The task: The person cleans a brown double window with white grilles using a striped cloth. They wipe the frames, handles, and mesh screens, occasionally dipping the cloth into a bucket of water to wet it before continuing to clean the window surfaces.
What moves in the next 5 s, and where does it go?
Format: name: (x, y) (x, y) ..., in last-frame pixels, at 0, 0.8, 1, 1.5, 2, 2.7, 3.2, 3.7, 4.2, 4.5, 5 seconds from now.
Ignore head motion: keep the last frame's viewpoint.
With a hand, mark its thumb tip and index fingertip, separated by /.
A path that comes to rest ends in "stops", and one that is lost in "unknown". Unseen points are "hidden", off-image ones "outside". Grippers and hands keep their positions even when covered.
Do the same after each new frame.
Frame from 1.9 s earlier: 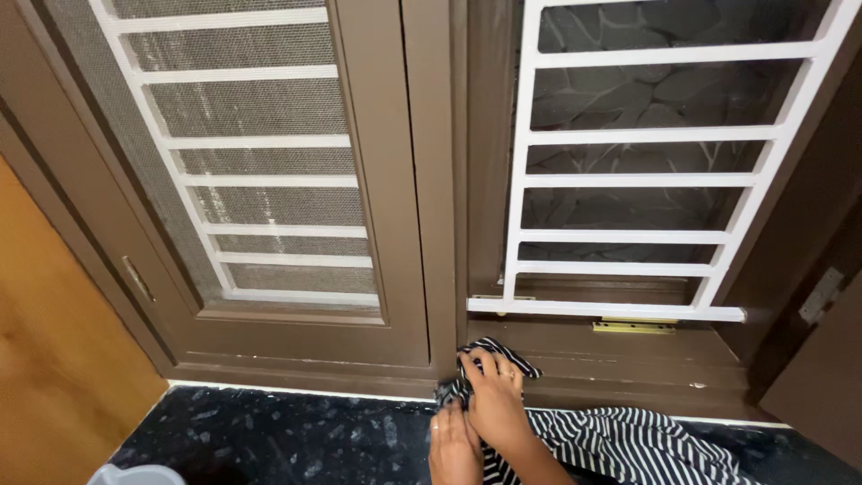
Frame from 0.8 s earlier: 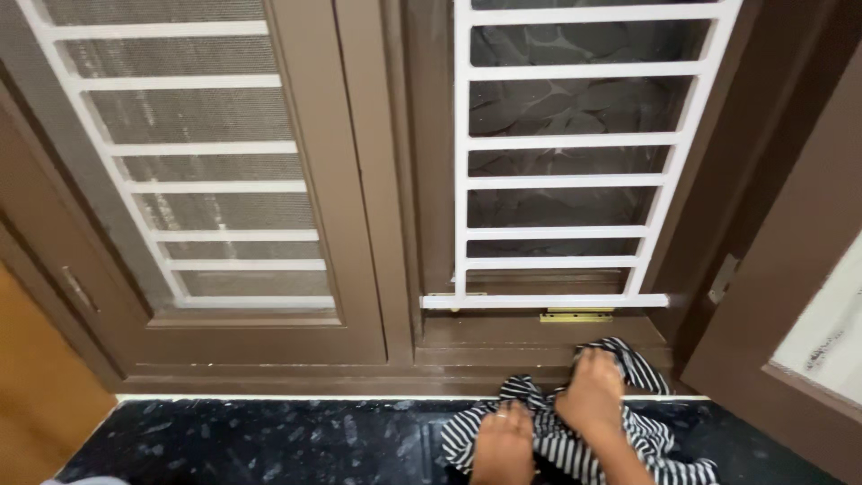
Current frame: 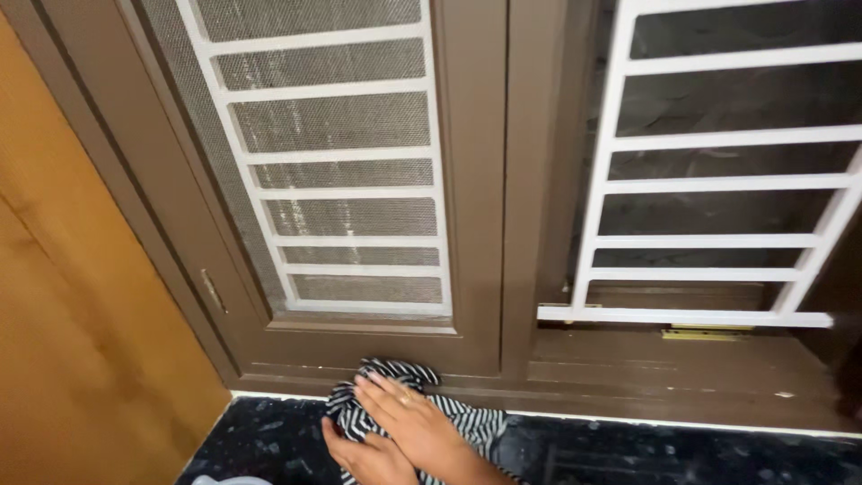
black and white striped cloth: (411, 415) (546, 442) (583, 451) (734, 466) (833, 423) outside outside outside outside outside outside
left hand: (367, 436)/(325, 424) (539, 437)/(508, 401) (577, 454)/(546, 410) (723, 414)/(676, 367) (750, 299)/(750, 319) (833, 246)/(806, 213) (808, 99)/(824, 69) outside outside outside outside
right hand: (382, 430)/(363, 394) (544, 436)/(522, 394) (608, 447)/(572, 397) (801, 419)/(774, 373) outside outside outside outside outside outside outside

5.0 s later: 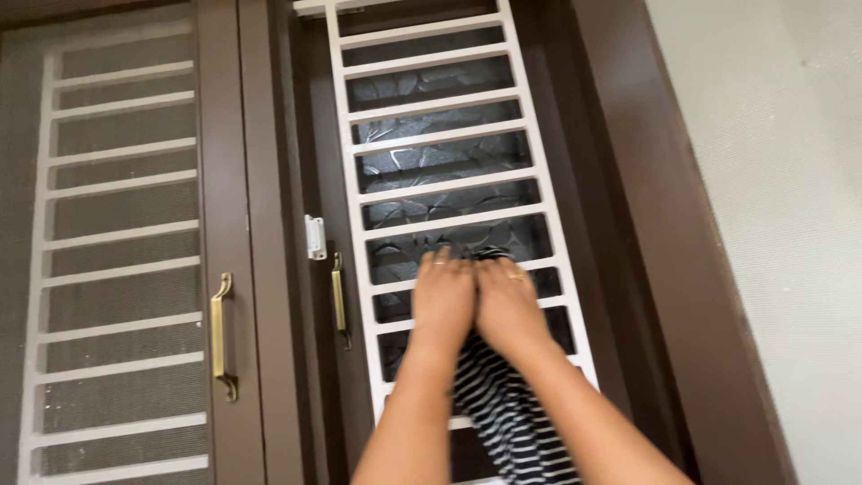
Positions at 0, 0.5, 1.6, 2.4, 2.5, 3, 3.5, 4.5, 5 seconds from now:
black and white striped cloth: (492, 377) (400, 391) (325, 399) (327, 391) (331, 373) (340, 391) (334, 411) (325, 404) (326, 426)
left hand: (467, 275)/(465, 262) (375, 319)/(373, 284) (285, 350)/(287, 308) (275, 352)/(266, 304) (274, 351)/(260, 303) (286, 353)/(254, 308) (280, 371)/(266, 326) (284, 409)/(238, 374) (267, 430)/(242, 388)
right hand: (480, 289)/(479, 262) (387, 315)/(384, 278) (329, 325)/(327, 284) (332, 316)/(333, 284) (326, 307)/(329, 271) (326, 303)/(323, 285) (324, 345)/(325, 334) (321, 339)/(322, 327) (310, 366)/(315, 334)

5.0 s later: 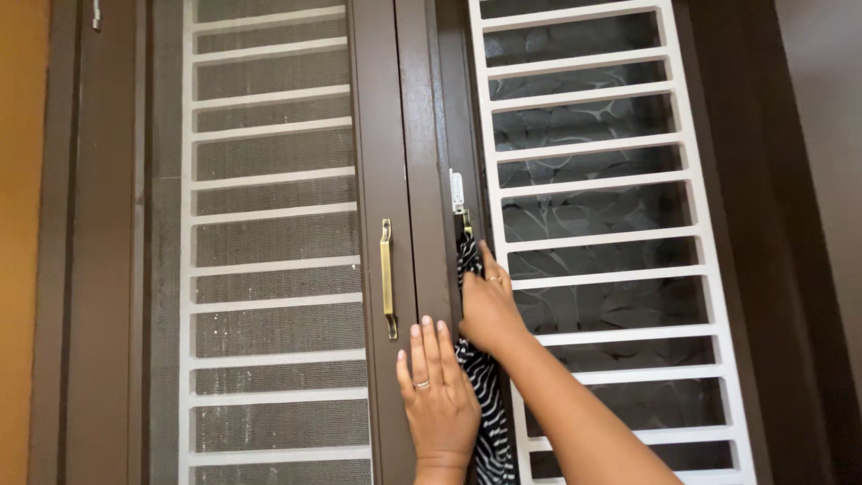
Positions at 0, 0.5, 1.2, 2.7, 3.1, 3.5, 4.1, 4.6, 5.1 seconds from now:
black and white striped cloth: (482, 370) (485, 411) (489, 370) (497, 353) (497, 339) (498, 367) (495, 419) outside outside
left hand: (455, 366)/(437, 326) (479, 468)/(471, 428) (461, 316)/(455, 282) (475, 340)/(472, 325) (462, 331)/(456, 301) (477, 371)/(469, 338) (495, 477)/(485, 455) outside outside
right hand: (464, 315)/(466, 286) (488, 443)/(490, 439) (469, 257)/(475, 253) (471, 291)/(489, 270) (470, 255)/(469, 217) (484, 315)/(478, 275) (484, 457)/(475, 423) outside outside/(600, 478)

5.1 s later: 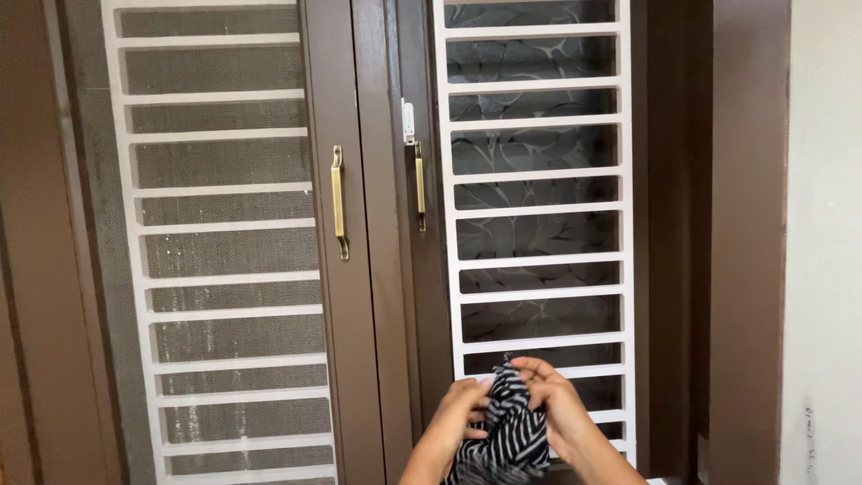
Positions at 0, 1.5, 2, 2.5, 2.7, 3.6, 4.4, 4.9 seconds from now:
black and white striped cloth: (509, 431) (430, 317) (427, 297) (433, 346) (429, 377) outside (529, 434) (510, 412)
left hand: (490, 389)/(484, 390) (396, 286)/(393, 245) (381, 283)/(375, 248) (389, 281)/(382, 256) (398, 285)/(385, 255) (433, 447)/(436, 407) (508, 382)/(487, 364) (486, 351)/(490, 329)
right hand: (531, 404)/(513, 367) (411, 244)/(419, 212) (408, 177)/(424, 159) (416, 246)/(435, 234) (400, 294)/(420, 275) outside/(437, 481) (513, 352)/(505, 348) (502, 343)/(499, 328)

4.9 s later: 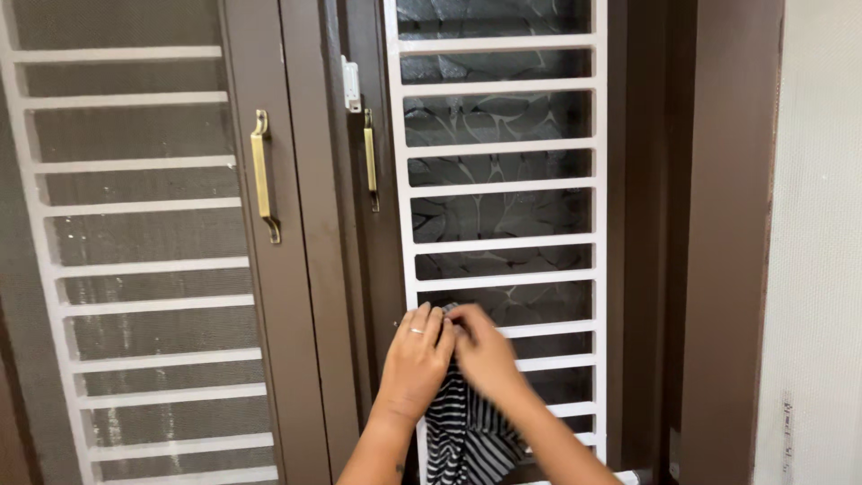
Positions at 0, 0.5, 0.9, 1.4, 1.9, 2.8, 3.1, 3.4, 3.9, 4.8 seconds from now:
black and white striped cloth: (461, 411) (507, 389) (598, 397) (537, 379) (504, 399) (574, 384) (556, 385) (549, 384) (558, 366) (482, 289)
left hand: (437, 343)/(442, 319) (477, 348)/(480, 325) (582, 337)/(580, 320) (486, 348)/(490, 325) (467, 347)/(472, 325) (537, 360)/(546, 320) (474, 328)/(469, 300) (509, 348)/(484, 319) (552, 322)/(542, 304) (427, 297)/(400, 271)
right hand: (456, 334)/(454, 317) (516, 353)/(494, 320) (606, 358)/(593, 318) (512, 351)/(503, 319) (508, 361)/(491, 320) (550, 374)/(565, 330) (532, 300)/(567, 259) (537, 325)/(549, 303) (537, 360)/(536, 347) (443, 306)/(436, 295)

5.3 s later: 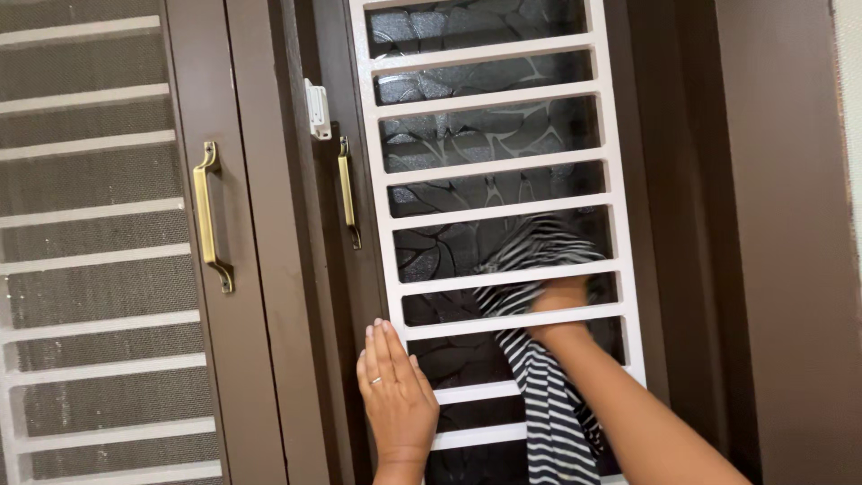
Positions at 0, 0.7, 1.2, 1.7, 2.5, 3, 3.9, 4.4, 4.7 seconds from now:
black and white striped cloth: (541, 337) (489, 323) (489, 395) (586, 406) (605, 425) (480, 447) (442, 463) (429, 388) (430, 445)
left hand: (411, 356)/(383, 324) (414, 359)/(379, 331) (412, 361)/(383, 332) (498, 452)/(500, 398) (537, 402)/(538, 371) (396, 447)/(388, 408) (377, 413)/(378, 381) (391, 322)/(391, 304) (400, 415)/(404, 409)
right hand: (519, 305)/(563, 251) (439, 323)/(444, 321) (453, 392)/(465, 393) (556, 367)/(575, 384) (546, 380)/(556, 386) (434, 445)/(428, 429) (419, 366)/(456, 349) (398, 348)/(387, 296) (404, 443)/(391, 421)

